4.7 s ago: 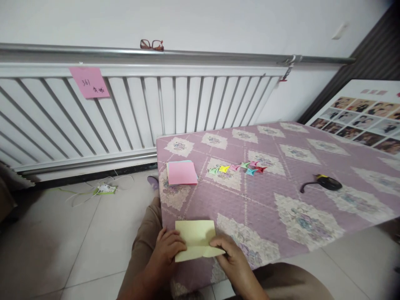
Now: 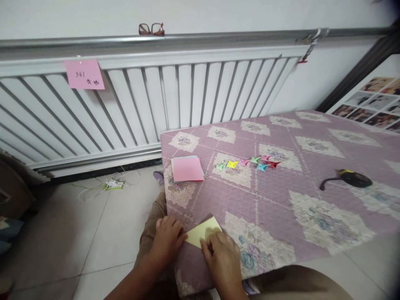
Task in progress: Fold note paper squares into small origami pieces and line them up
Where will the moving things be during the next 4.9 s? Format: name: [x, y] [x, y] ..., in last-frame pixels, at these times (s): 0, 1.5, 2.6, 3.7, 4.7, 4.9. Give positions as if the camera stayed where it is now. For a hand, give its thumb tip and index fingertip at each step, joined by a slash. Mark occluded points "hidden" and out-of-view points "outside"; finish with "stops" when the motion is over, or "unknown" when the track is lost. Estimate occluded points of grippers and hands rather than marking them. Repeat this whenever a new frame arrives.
pale yellow note paper: [204, 232] [204, 233] [210, 242] [214, 235] [216, 233] [216, 232]
left hand: [184, 233]/[183, 234] [185, 243]/[183, 238] [201, 268]/[205, 247] [196, 235]/[194, 237] [208, 251]/[213, 243] [205, 255]/[213, 244]
right hand: [205, 239]/[208, 245] [205, 245]/[204, 247] [222, 243]/[224, 224] [217, 244]/[219, 252] [220, 242]/[218, 248] [219, 250]/[212, 244]

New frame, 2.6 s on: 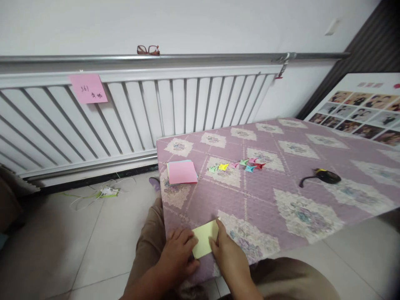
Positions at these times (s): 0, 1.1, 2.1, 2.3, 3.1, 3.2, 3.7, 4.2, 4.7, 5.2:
pale yellow note paper: [204, 238] [208, 231] [209, 229] [210, 229] [208, 233] [209, 232] [205, 231] [207, 234] [210, 243] [203, 239]
left hand: [196, 262]/[199, 242] [191, 232]/[189, 234] [203, 246]/[207, 239] [199, 250]/[207, 239] [187, 236]/[190, 227] [192, 235]/[194, 223] [199, 235]/[199, 226] [199, 237]/[202, 228] [200, 239]/[204, 241] [200, 239]/[206, 242]
right hand: [215, 238]/[217, 220] [211, 239]/[212, 247] [213, 238]/[212, 243] [212, 245]/[206, 240] [215, 248]/[212, 244] [215, 246]/[213, 246] [209, 236]/[206, 219] [211, 238]/[208, 229] [216, 244]/[215, 243] [210, 243]/[208, 244]

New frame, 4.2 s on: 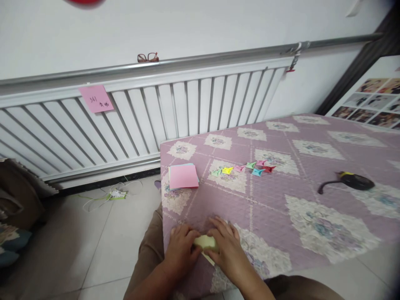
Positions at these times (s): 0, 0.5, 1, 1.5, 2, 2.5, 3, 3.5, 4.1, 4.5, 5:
pale yellow note paper: [205, 244] [207, 254] [198, 250] [200, 264] [195, 257] [195, 273] [190, 275] [188, 275] [194, 264] [197, 252] [197, 252]
left hand: [197, 247]/[200, 237] [195, 249]/[200, 252] [194, 249]/[201, 253] [189, 253]/[193, 258] [188, 254]/[193, 260] [183, 259]/[190, 265] [179, 266]/[190, 275] [185, 292]/[186, 290] [187, 269]/[185, 268] [194, 263]/[201, 246] [196, 261]/[201, 253]
right hand: [210, 248]/[207, 238] [214, 256]/[213, 255] [205, 255]/[203, 255] [208, 258]/[208, 249] [200, 260]/[200, 259] [207, 272]/[194, 277] [202, 283]/[191, 293] [196, 296]/[191, 299] [197, 267]/[196, 277] [200, 258]/[197, 264] [201, 257]/[203, 265]

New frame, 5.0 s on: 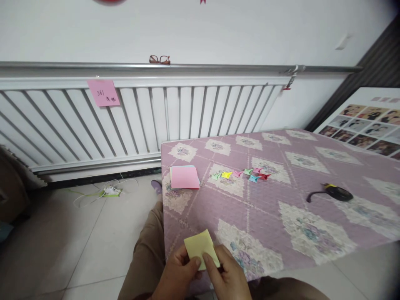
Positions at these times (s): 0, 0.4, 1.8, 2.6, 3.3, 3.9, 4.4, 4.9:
left hand: [202, 257]/[204, 251] [203, 258]/[204, 249] [204, 264]/[202, 272] [201, 273]/[208, 257] [196, 275]/[205, 255] [198, 273]/[206, 253] [198, 276]/[206, 254] [192, 271]/[203, 248]
right hand: [206, 254]/[207, 262] [208, 251]/[209, 263] [214, 236]/[212, 248] [209, 231]/[208, 236] [220, 264]/[216, 253] [209, 242]/[210, 231] [210, 242]/[211, 231] [211, 242]/[211, 236]

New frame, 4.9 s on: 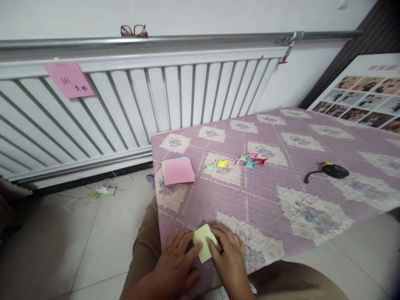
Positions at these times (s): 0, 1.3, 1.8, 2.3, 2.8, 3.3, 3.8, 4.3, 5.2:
left hand: [192, 270]/[202, 246] [199, 274]/[205, 250] [199, 274]/[205, 250] [195, 266]/[200, 242] [194, 235]/[196, 237] [193, 238]/[193, 240] [192, 241]/[193, 243] [195, 247]/[201, 243] [199, 255]/[205, 247]
right hand: [210, 238]/[209, 231] [208, 233]/[205, 227] [210, 232]/[206, 232] [212, 240]/[210, 243] [212, 241]/[211, 245] [217, 245]/[215, 250] [219, 249]/[213, 247] [214, 260]/[204, 246] [220, 264]/[212, 254]

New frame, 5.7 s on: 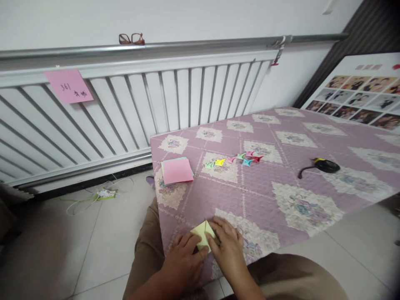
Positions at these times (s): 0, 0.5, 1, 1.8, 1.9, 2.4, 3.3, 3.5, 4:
pale yellow note paper: [203, 235] [204, 237] [204, 236] [203, 237] [204, 238] [205, 238] [203, 236] [204, 235] [201, 246]
left hand: [202, 262]/[208, 248] [199, 259]/[203, 244] [204, 261]/[208, 245] [195, 247]/[199, 243] [193, 239]/[196, 233] [196, 238]/[196, 230] [193, 232]/[197, 234] [194, 232]/[195, 236] [192, 251]/[191, 255]
right hand: [211, 233]/[209, 223] [214, 247]/[207, 244] [215, 254]/[205, 245] [212, 240]/[211, 245] [214, 239]/[213, 236] [213, 238]/[214, 231] [209, 234]/[209, 239] [209, 235]/[207, 237] [210, 251]/[207, 253]

